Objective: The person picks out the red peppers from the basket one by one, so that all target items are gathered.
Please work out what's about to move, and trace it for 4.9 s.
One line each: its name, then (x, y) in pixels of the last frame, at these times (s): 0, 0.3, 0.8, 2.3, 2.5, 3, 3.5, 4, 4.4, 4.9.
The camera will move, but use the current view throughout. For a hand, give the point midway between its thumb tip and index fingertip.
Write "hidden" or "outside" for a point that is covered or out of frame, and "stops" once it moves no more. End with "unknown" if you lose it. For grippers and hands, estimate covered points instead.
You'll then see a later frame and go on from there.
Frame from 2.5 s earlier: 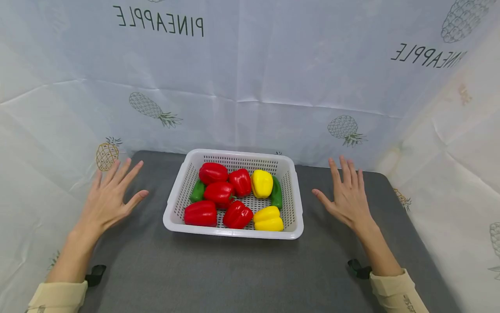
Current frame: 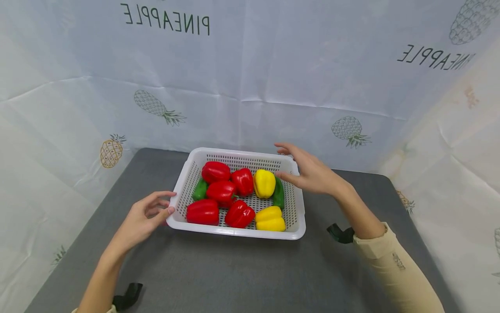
right hand: (276, 160) (265, 155) (250, 157) (238, 177) stops

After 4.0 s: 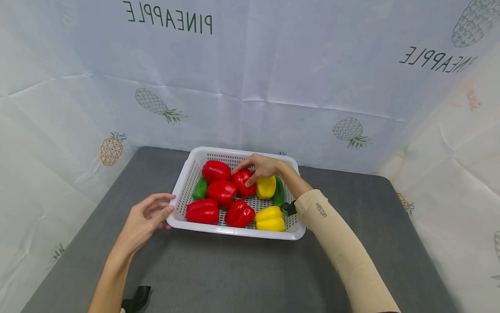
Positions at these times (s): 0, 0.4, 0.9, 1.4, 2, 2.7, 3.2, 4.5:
red bell pepper: (245, 183) (244, 183) (244, 183) (244, 181) (245, 174) (263, 163) (288, 154) (320, 167)
right hand: (238, 180) (238, 181) (238, 179) (239, 178) (243, 169) (265, 158) (294, 149) (325, 162)

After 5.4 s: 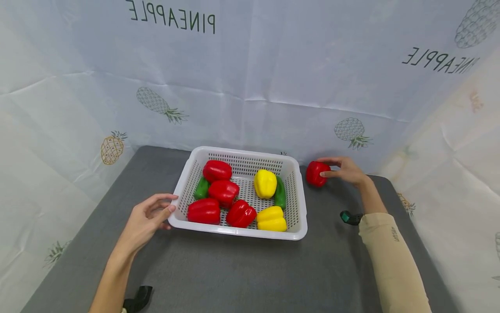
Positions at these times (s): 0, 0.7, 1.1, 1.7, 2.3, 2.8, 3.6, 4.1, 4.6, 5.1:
right hand: (320, 168) (320, 166) (318, 166) (319, 166) (321, 165) (321, 157) (306, 134) (284, 129) (253, 135) (233, 151)

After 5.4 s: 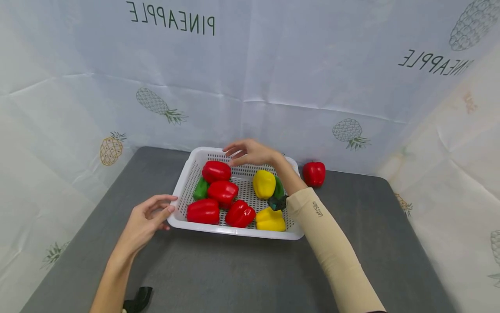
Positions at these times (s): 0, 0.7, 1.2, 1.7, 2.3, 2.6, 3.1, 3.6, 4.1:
red bell pepper: (216, 171) (216, 172) (216, 175) (215, 176) (217, 174) (216, 173) (221, 166) (233, 159) (249, 153)
right hand: (225, 159) (214, 168) (215, 174) (213, 174) (214, 172) (214, 172) (219, 164) (233, 155) (251, 150)

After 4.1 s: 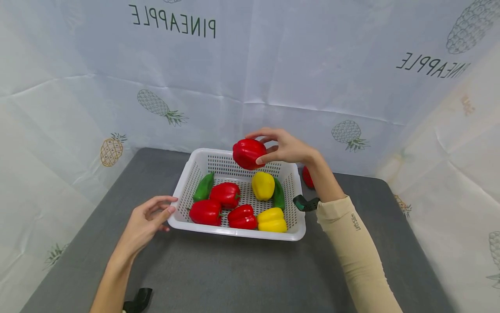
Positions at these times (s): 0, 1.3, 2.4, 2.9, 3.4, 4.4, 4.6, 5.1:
red bell pepper: (249, 154) (313, 156) (337, 165) (339, 168) (339, 173) (340, 180) stops
right hand: (252, 151) (319, 155) (345, 163) (347, 166) (347, 170) (343, 178) (343, 179) (339, 178)

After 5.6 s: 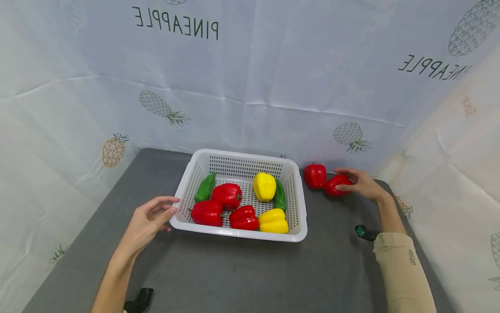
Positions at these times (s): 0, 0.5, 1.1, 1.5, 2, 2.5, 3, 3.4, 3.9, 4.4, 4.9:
right hand: (337, 180) (341, 180) (341, 177) (340, 174) (339, 173) (340, 169) (335, 161) (324, 156) (311, 152) (292, 149) (262, 154)

